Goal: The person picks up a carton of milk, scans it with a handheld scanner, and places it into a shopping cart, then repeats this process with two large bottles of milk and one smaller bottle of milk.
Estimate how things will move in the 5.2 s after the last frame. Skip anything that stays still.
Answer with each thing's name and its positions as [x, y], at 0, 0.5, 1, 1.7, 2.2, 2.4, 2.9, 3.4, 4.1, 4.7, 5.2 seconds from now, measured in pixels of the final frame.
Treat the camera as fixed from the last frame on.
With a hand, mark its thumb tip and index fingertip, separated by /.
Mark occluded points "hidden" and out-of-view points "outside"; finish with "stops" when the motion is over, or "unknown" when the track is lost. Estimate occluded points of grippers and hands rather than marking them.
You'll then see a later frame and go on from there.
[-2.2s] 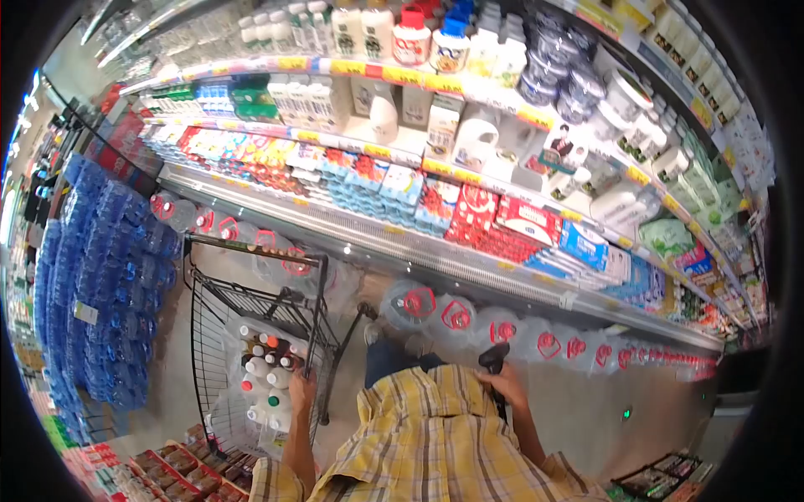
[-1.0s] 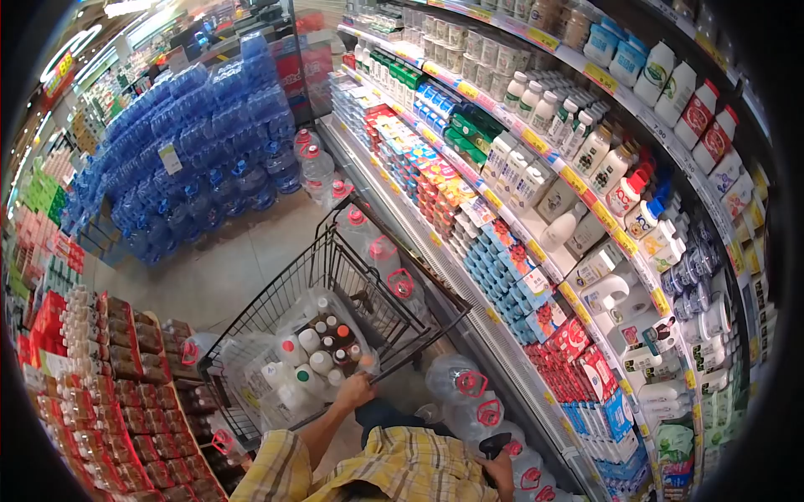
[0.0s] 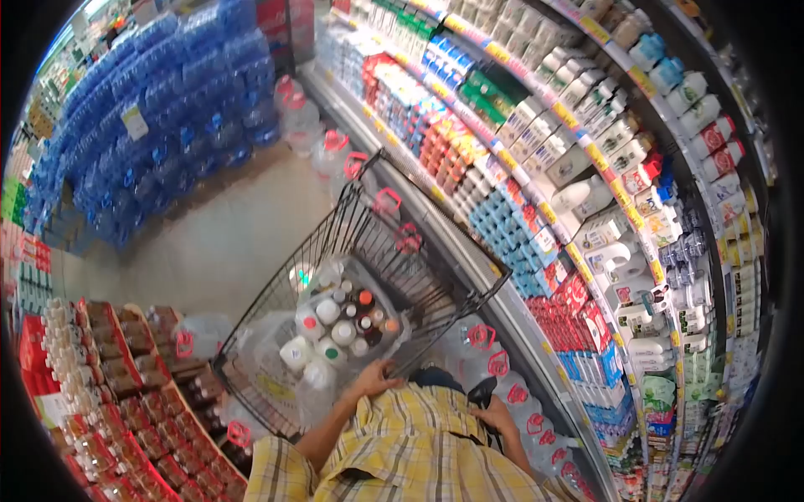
large milk jug with blue-printed cap: [298, 354] [298, 354] [298, 349] [296, 348] [288, 357] [284, 366] [377, 362] [559, 373] [598, 361] [586, 349] [598, 349]
black handheld barcode scanner: [482, 393] [496, 397] [494, 396] [494, 416] [501, 397] [510, 381] [543, 352] [552, 388] [578, 409] [574, 400] [600, 384]
left hand: [402, 381]/[393, 364] [326, 386]/[323, 379] [302, 361]/[295, 344] [303, 360]/[297, 348] [286, 373]/[278, 368] [255, 382]/[257, 379] [338, 385]/[346, 368] [596, 373]/[591, 372] [616, 390]/[609, 336] [608, 360]/[593, 328] [611, 363]/[592, 328]
right hand: [469, 411]/[485, 394] [487, 409]/[495, 399] [486, 410]/[494, 398] [479, 429]/[495, 423] [489, 414]/[497, 407] [498, 397]/[498, 391] [538, 370]/[530, 362] [568, 369]/[551, 359] [597, 373]/[588, 371] [593, 370]/[582, 365] [604, 375]/[594, 370]

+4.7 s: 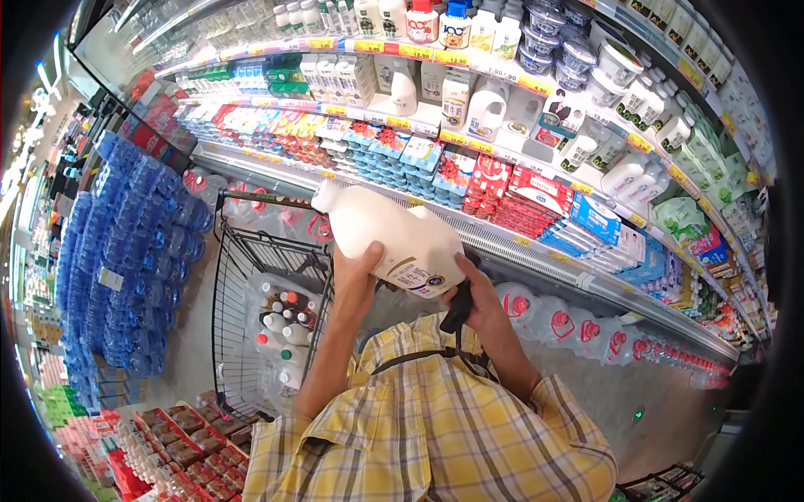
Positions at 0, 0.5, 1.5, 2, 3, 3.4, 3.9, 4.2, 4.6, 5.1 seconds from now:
large milk jug with blue-printed cap: [392, 242] [403, 234] [403, 237] [328, 245] [343, 255] [384, 256] [416, 248] [423, 242] [417, 241] [417, 247]
black handheld barcode scanner: [459, 305] [482, 269] [507, 265] [435, 315] [464, 262] [482, 260] [508, 256] [498, 267] [474, 320] [470, 322]
left hand: [386, 245]/[370, 217] [371, 249]/[366, 217] [343, 229]/[371, 209] [284, 237]/[305, 209] [301, 239]/[308, 225] [356, 239]/[354, 224] [398, 240]/[375, 218] [396, 241]/[358, 199] [405, 213]/[374, 183] [412, 207]/[401, 195]
right hand: [459, 256]/[446, 257] [471, 256]/[465, 254] [451, 310]/[484, 256] [443, 372]/[421, 321] [449, 307]/[445, 268] [461, 301]/[464, 268] [469, 295]/[486, 249] [492, 265]/[478, 250] [482, 255]/[455, 250] [476, 263]/[447, 257]

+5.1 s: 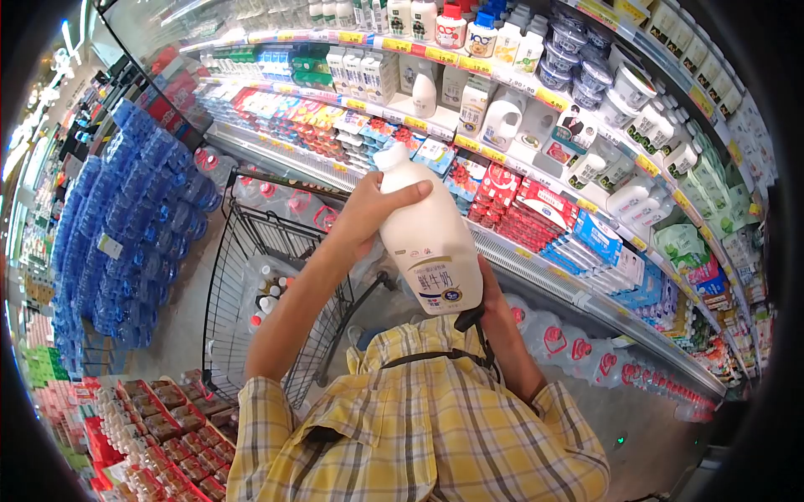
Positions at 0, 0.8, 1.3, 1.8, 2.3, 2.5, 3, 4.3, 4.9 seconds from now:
large milk jug with blue-printed cap: [427, 235] [425, 268] [400, 243] [414, 222] [431, 161] [428, 138] [426, 123] [447, 97] [449, 102]
black handheld barcode scanner: [470, 316] [461, 328] [424, 296] [429, 285] [482, 256] [505, 273] [514, 310] [484, 338] [483, 333]
left hand: [430, 189]/[418, 182] [415, 256]/[402, 208] [382, 186]/[383, 179] [408, 147]/[410, 158] [452, 123]/[450, 121] [453, 101]/[449, 99] [445, 105]/[439, 97] [459, 87]/[456, 80] [462, 86]/[458, 78]
right hand: [481, 258]/[453, 252] [461, 272]/[444, 275] [434, 251]/[416, 254] [446, 237]/[430, 238] [493, 251]/[478, 249] [506, 270]/[493, 266] [513, 303]/[506, 301] [480, 330]/[479, 333] [478, 325]/[477, 329]

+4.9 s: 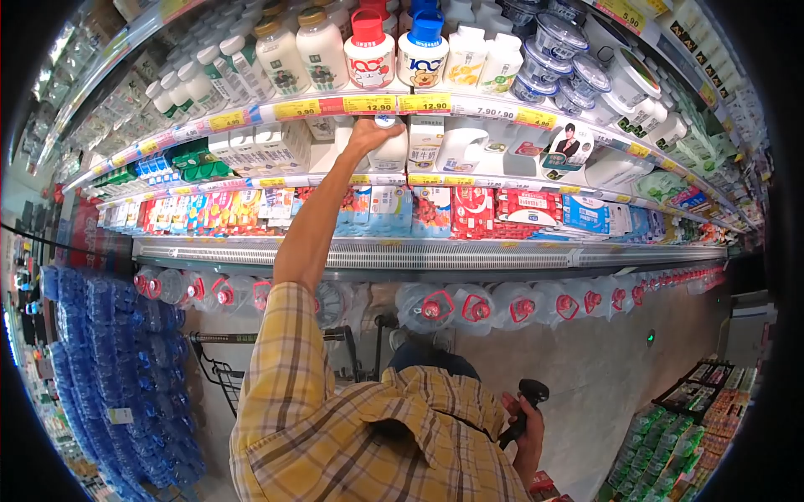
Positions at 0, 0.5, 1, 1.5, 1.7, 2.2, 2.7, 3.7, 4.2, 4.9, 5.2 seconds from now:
black handheld barcode scanner: [530, 399] [534, 399] [536, 400] [525, 375] [516, 366] [481, 363] [461, 353] [452, 343] [468, 353] [507, 359] [515, 366]
left hand: [404, 126]/[391, 111] [402, 112]/[388, 96] [405, 118]/[385, 96] [412, 261]/[399, 239] [347, 320]/[335, 307] [304, 331]/[302, 324] [306, 336]/[305, 328] [332, 432]/[327, 436] [347, 427]/[337, 432] [360, 437]/[352, 435] [363, 438]/[351, 434]
right hand: [525, 398]/[521, 394] [527, 400]/[524, 395] [528, 401]/[526, 396] [517, 378]/[517, 375] [507, 370]/[509, 367] [470, 377]/[475, 373] [453, 367]/[457, 364] [445, 358]/[450, 353] [460, 371]/[467, 364] [500, 377]/[502, 369] [507, 382]/[509, 375]

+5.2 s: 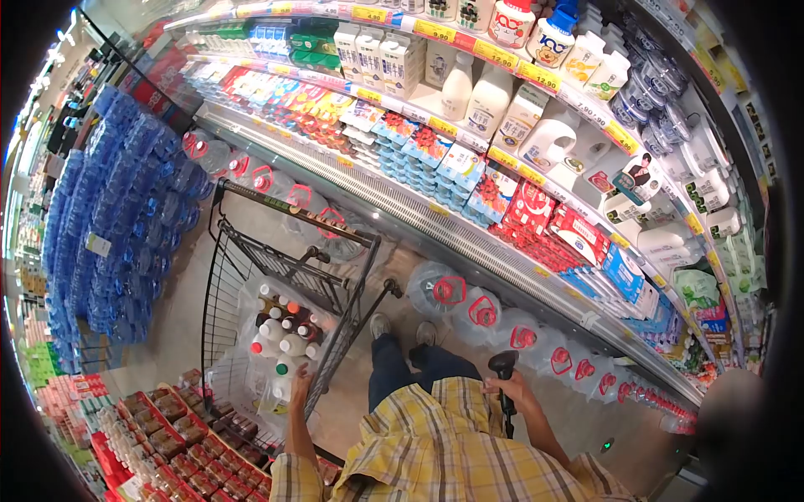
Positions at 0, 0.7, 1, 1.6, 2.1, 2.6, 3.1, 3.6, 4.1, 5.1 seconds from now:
large milk jug with cow label: [283, 388] [283, 388] [283, 388] [283, 388] [283, 388] [283, 385] [286, 390] [291, 393] [261, 399] [426, 404]
black handheld barcode scanner: [504, 369] [447, 388] [432, 385] [422, 364] [412, 355] [419, 358] [429, 382] [449, 382] [441, 360] [486, 350]
left hand: [314, 373]/[304, 363] [323, 373]/[315, 360] [319, 372]/[318, 366] [314, 375]/[319, 369] [257, 402]/[250, 397] [293, 393]/[280, 386] [283, 379]/[286, 371] [283, 400]/[282, 392] [255, 405]/[248, 396] [393, 448]/[390, 420]
right hand: [489, 381]/[493, 376] [432, 400]/[440, 396] [413, 398]/[424, 396] [410, 379]/[421, 373] [401, 371]/[413, 360] [408, 378]/[422, 364] [413, 402]/[423, 391] [431, 399]/[443, 388] [424, 377]/[434, 369] [497, 343]/[475, 342]

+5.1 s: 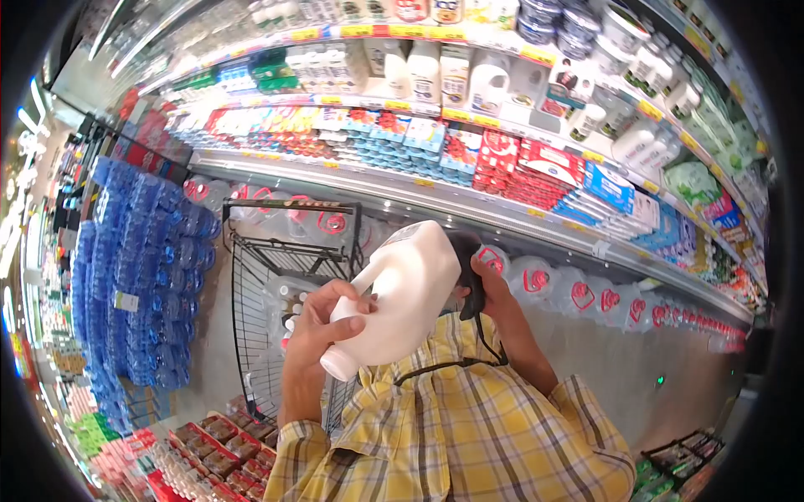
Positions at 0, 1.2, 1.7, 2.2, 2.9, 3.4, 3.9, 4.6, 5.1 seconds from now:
large milk jug with cow label: [397, 299] [428, 226] [420, 227] [422, 225] [422, 218] [425, 223] [424, 226] stops
black handheld barcode scanner: [466, 266] [484, 310] stops
left hand: [362, 328]/[356, 302] [446, 233]/[377, 177] [431, 209]/[380, 169] [420, 201]/[389, 171] unknown
right hand: [473, 256]/[455, 262] [486, 249]/[450, 255] [483, 259]/[447, 264] [489, 252]/[459, 260] [491, 250]/[462, 256] [488, 252]/[458, 259] [487, 254]/[461, 259] stops

